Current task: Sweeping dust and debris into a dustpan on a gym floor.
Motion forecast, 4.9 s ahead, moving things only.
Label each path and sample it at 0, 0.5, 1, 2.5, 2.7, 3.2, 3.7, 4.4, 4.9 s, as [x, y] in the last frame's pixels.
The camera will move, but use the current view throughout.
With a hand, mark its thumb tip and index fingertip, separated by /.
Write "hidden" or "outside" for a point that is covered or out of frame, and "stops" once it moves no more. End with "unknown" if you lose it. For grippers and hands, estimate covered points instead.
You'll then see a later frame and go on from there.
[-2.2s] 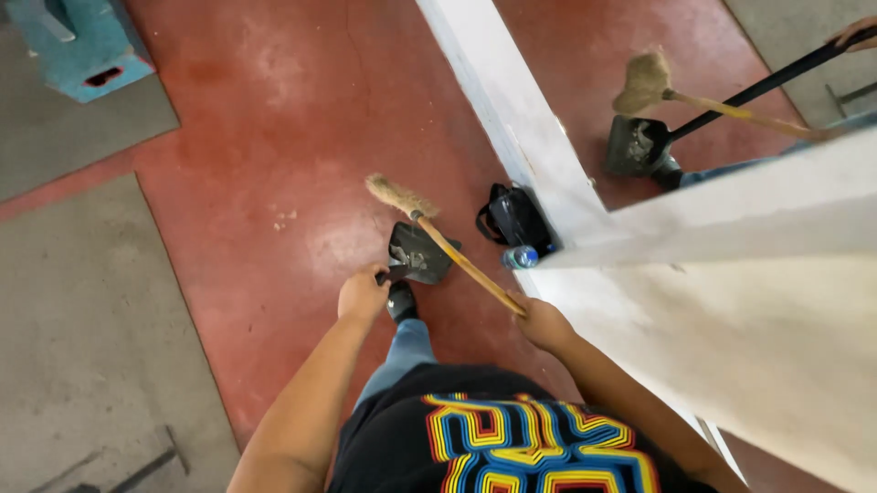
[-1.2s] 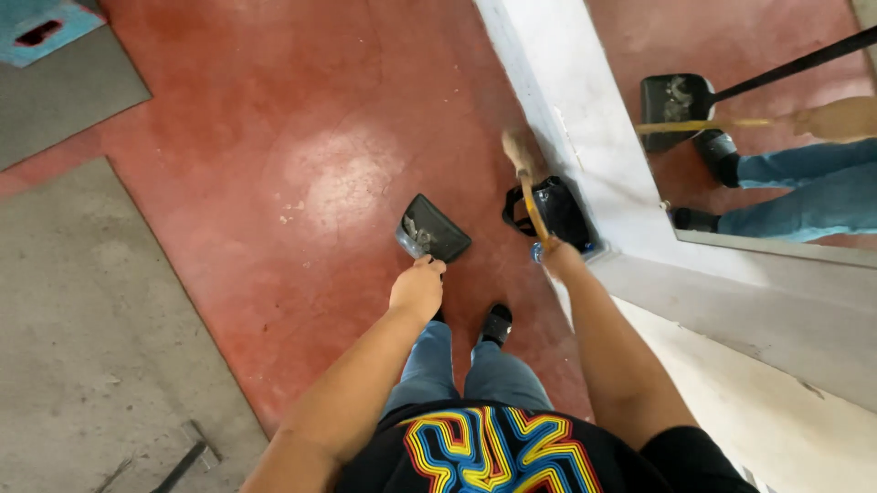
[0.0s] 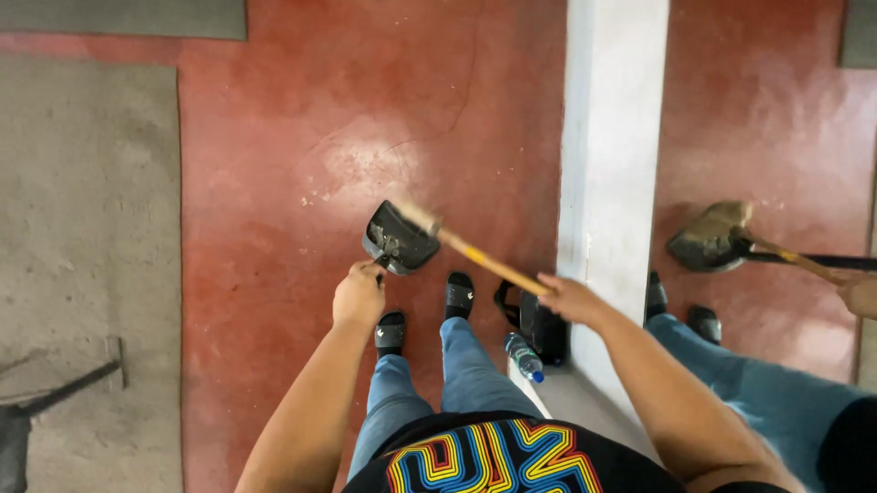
straw broom with yellow handle: [466, 249] [457, 164] [473, 204] [288, 229] [289, 231] [185, 224] [216, 349] [300, 74] [288, 121]
black long-handled dustpan: [399, 240] [399, 231] [390, 242] [198, 314] [194, 315] [146, 351] [143, 376] [181, 156] [183, 88]
left hand: [381, 287]/[383, 280] [387, 283]/[387, 278] [386, 284]/[386, 277] [211, 355]/[212, 348] [214, 352]/[214, 341] [164, 432]/[159, 421] [175, 416]/[172, 405] [151, 238]/[152, 228] [167, 153]/[172, 142]
right hand: [541, 295]/[538, 276] [485, 231]/[488, 212] [529, 274]/[528, 252] [358, 250]/[351, 231] [342, 266]/[339, 258] [259, 247]/[257, 220] [266, 326]/[263, 315] [354, 132]/[359, 112] [348, 146]/[349, 137]

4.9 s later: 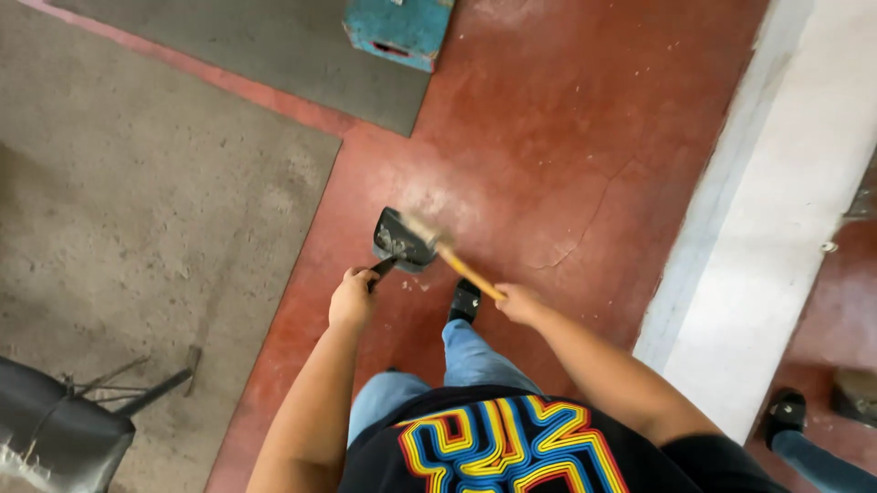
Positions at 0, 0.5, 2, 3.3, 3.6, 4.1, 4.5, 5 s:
straw broom with yellow handle: [452, 260] [522, 202] [688, 39] outside outside [537, 24] [554, 28] [530, 12]
black long-handled dustpan: [403, 242] [397, 214] outside outside outside outside [503, 19] [486, 10]
left hand: [374, 293]/[378, 282] [376, 224]/[382, 213] [484, 19]/[486, 14] [491, 4]/outside [494, 1]/outside [491, 27]/[486, 14] [472, 66]/[464, 55] [482, 49]/[471, 41]
right hand: [499, 305]/[497, 289] [554, 277]/[549, 276] [651, 75]/[649, 74] outside outside [609, 70]/[598, 67] [569, 80]/[566, 83] [585, 58]/[583, 62]

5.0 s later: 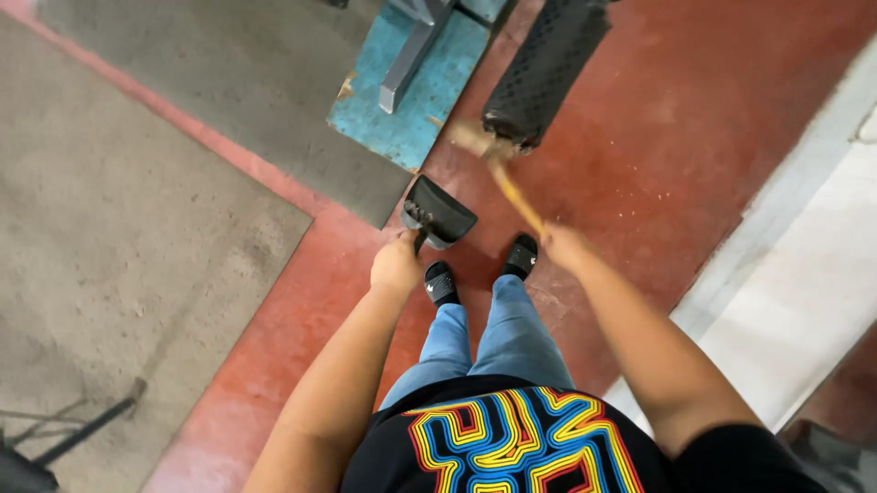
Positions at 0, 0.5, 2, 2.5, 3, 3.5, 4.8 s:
straw broom with yellow handle: [503, 178] [461, 221] [417, 269] [357, 271] [301, 335] [287, 378] [271, 434]
black long-handled dustpan: [437, 214] [420, 220] [347, 282] [310, 350] [238, 405] [259, 402] [265, 471]
left hand: [422, 257]/[417, 239] [420, 261]/[416, 239] [356, 337]/[349, 322] [294, 383]/[288, 371] [256, 430]/[247, 415] [310, 424]/[304, 413] [325, 427]/[334, 420]
right hand: [543, 243]/[543, 240] [518, 271]/[515, 258] [504, 268]/[499, 259] [439, 265]/[436, 250] [376, 318]/[364, 304] [354, 346]/[341, 340] [300, 356]/[303, 362]

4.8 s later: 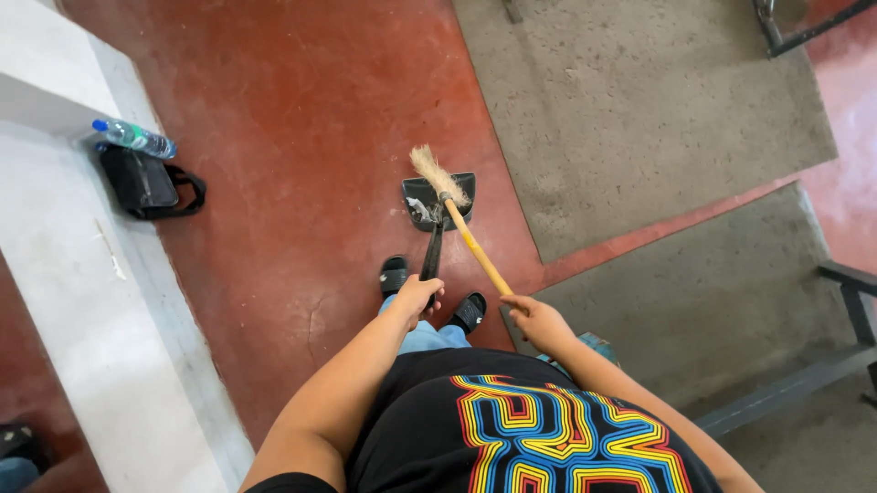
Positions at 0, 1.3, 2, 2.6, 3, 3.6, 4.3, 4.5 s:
straw broom with yellow handle: [460, 226] [334, 206] [276, 170] [299, 87] [337, 70] [226, 71] [192, 146] [170, 74]
black long-handled dustpan: [437, 204] [334, 192] [263, 177] [249, 149] [214, 149] [193, 150] [152, 190] [146, 180]
left hand: [442, 284]/[441, 292] [351, 273]/[352, 281] [306, 253]/[308, 256] [275, 219]/[275, 226] [216, 196]/[219, 205] [183, 214]/[190, 219] [162, 232]/[172, 244] [158, 231]/[170, 239]
right hand: [514, 316]/[503, 304] [407, 283]/[399, 273] [366, 205]/[360, 203] [362, 91]/[359, 83] [354, 109]/[367, 104] [284, 70]/[291, 69] [246, 117]/[252, 117] [230, 80]/[239, 74]

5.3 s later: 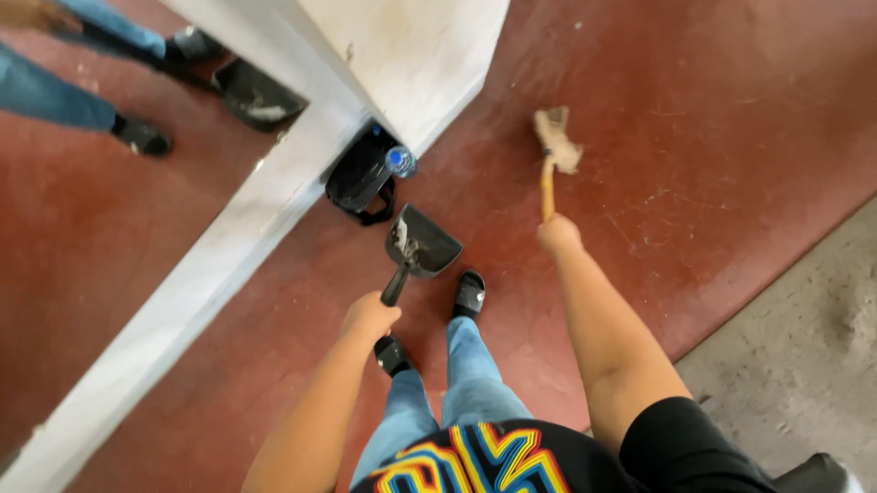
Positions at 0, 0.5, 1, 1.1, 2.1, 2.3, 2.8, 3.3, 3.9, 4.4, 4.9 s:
straw broom with yellow handle: [548, 170] [508, 218] [463, 218] [447, 270] [291, 330] [275, 300] [260, 392] [244, 377] [294, 325] [251, 382] [221, 452]
black long-handled dustpan: [421, 242] [410, 247] [397, 257] [388, 268] [233, 421] [219, 427] [213, 427] [213, 431] [214, 433] [202, 447] [233, 458]
left hand: [393, 318]/[385, 312] [399, 309]/[389, 303] [397, 310]/[390, 306] [389, 316]/[384, 312] outside/[252, 489] outside [244, 474]/[254, 475] [234, 474]/[244, 473] [235, 476]/[246, 474] [227, 487]/[244, 480] outside/[282, 478]
right hand: [545, 231]/[550, 225] [570, 268]/[572, 259] [509, 282]/[504, 260] [515, 321]/[504, 302] [366, 350]/[368, 328] [334, 328]/[338, 304] [337, 402]/[330, 383] [297, 382]/[299, 369] [342, 354]/[346, 342] [297, 387]/[314, 372] [271, 419]/[265, 406]

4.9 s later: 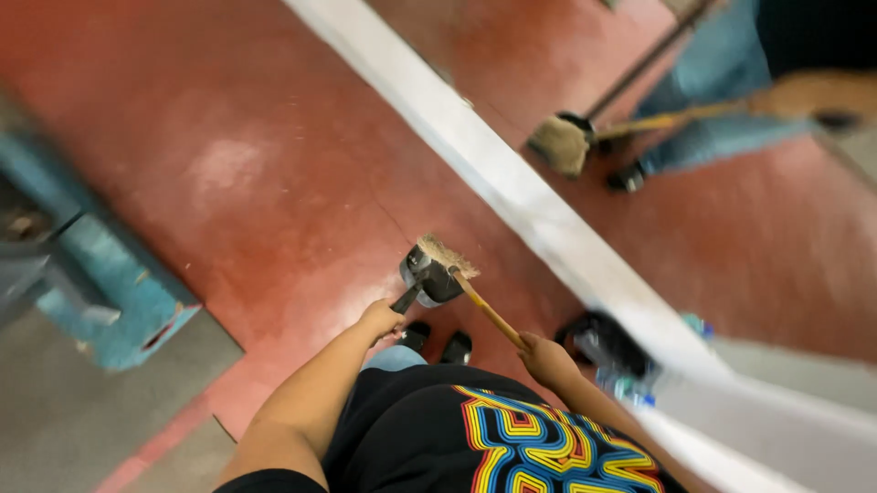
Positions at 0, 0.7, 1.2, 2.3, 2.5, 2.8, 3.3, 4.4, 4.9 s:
straw broom with yellow handle: [469, 289] [356, 206] [264, 114] outside outside outside outside outside outside
black long-handled dustpan: [432, 275] [341, 214] [261, 147] [64, 25] [42, 10] outside outside outside outside
left hand: [402, 327]/[403, 314] [344, 267]/[328, 258] [260, 206]/[264, 199] [80, 72]/[80, 81] [47, 58]/[50, 67] [16, 27]/[17, 38] outside outside outside
right hand: [523, 357]/[521, 342] [431, 239]/[424, 221] [356, 168]/[349, 150] outside outside outside outside outside outside

